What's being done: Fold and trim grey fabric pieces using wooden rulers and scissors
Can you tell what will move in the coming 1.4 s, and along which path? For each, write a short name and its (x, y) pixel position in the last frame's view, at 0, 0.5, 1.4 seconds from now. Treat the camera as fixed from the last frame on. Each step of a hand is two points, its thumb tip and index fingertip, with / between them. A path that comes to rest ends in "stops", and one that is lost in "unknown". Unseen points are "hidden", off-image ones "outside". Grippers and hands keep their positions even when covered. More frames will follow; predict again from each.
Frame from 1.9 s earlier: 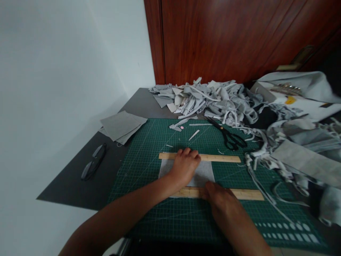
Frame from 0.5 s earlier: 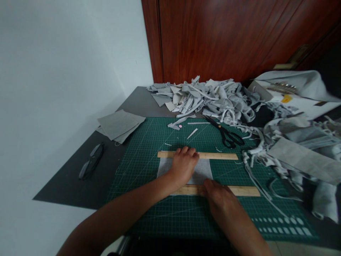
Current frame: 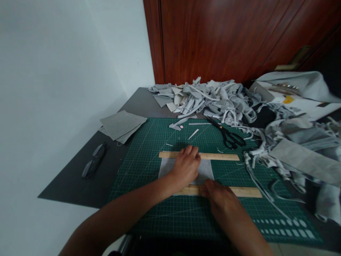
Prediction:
left hand: (195, 162)/(198, 158) (205, 165)/(199, 162) (205, 169)/(200, 166)
right hand: (211, 192)/(204, 195) (214, 194)/(204, 192) (210, 190)/(201, 188)

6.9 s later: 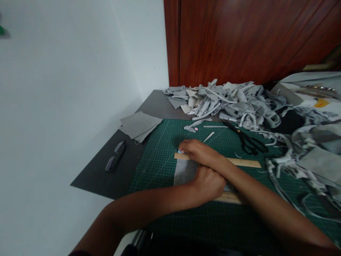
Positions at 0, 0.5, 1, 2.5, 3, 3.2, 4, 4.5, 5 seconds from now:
small pale blue tailor's chalk: (181, 151) (181, 151) (189, 152) (189, 151) (181, 151) (181, 151) (185, 152) (193, 153) (194, 152)
left hand: (220, 178)/(219, 176) (222, 179)/(220, 174) (226, 178)/(223, 171) (228, 179)/(223, 170) (221, 179)/(220, 175) (222, 179)/(220, 174) (223, 178)/(222, 174) (229, 179)/(219, 170) (229, 180)/(216, 170)
right hand: (185, 150)/(180, 155) (187, 150)/(182, 157) (192, 150)/(189, 156) (192, 151)/(186, 153) (185, 150)/(180, 155) (184, 150)/(179, 154) (190, 151)/(187, 157) (199, 152)/(194, 157) (199, 152)/(192, 155)

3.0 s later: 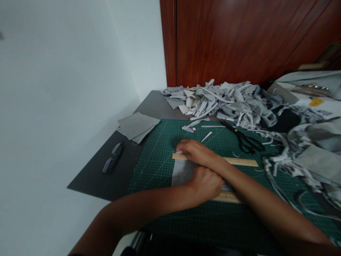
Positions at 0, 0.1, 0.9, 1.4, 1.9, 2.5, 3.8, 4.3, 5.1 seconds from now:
small pale blue tailor's chalk: (179, 151) (179, 151) (183, 152) (191, 153) (191, 152) (193, 151) (191, 152) (190, 152) (198, 153)
left hand: (219, 178)/(218, 175) (220, 178)/(218, 174) (221, 178)/(220, 173) (227, 179)/(217, 170) (227, 179)/(214, 169) (227, 179)/(213, 169) (227, 179)/(214, 169) (226, 180)/(215, 173) (228, 179)/(213, 168)
right hand: (183, 150)/(178, 155) (182, 150)/(177, 155) (188, 151)/(185, 157) (197, 152)/(192, 157) (197, 152)/(190, 155) (198, 150)/(192, 154) (195, 151)/(190, 154) (196, 152)/(190, 155) (201, 154)/(198, 156)

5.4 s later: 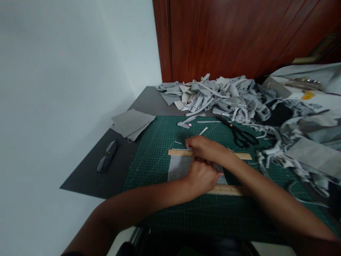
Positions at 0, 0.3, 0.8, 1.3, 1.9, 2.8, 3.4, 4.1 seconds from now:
small pale blue tailor's chalk: (189, 149) (185, 148) (192, 149) (198, 148) (201, 149) (213, 149) (206, 149) (199, 148)
left hand: (221, 173)/(209, 166) (221, 173)/(213, 170) (220, 173)/(211, 166) (222, 172)/(208, 159) stops
right hand: (194, 148)/(190, 152) (189, 148)/(184, 152) (194, 148)/(193, 153) (201, 149)/(199, 153) (204, 149)/(202, 153) (215, 146)/(212, 150) (208, 147)/(206, 151) (202, 148)/(198, 151)

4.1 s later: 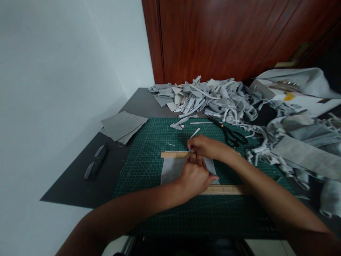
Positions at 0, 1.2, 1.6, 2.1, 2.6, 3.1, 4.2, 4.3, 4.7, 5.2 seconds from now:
small pale blue tailor's chalk: (192, 150) (194, 150) (198, 150) (201, 150) (201, 150) (196, 150) (197, 150) (197, 150) (195, 150) (199, 150)
right hand: (195, 150)/(191, 153) (194, 149)/(193, 153) (199, 147)/(198, 152) (202, 147)/(199, 150) (201, 147)/(200, 150) (196, 148)/(195, 151) (198, 148)/(196, 150) (198, 148)/(196, 150) (196, 148)/(195, 151) (199, 147)/(198, 150)

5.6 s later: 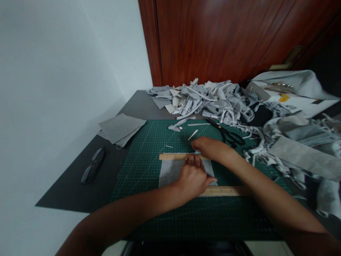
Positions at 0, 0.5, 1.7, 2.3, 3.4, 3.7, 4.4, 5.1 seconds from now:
small pale blue tailor's chalk: (197, 151) (199, 148) (195, 148) (209, 152) (219, 153) (221, 154) (218, 154) (218, 154)
right hand: (197, 148)/(196, 153) (203, 145)/(198, 147) (195, 149)/(195, 148) (202, 156)/(200, 156) (211, 159)/(213, 159) (212, 159)/(215, 159) (208, 161)/(210, 158) (210, 159)/(213, 159)

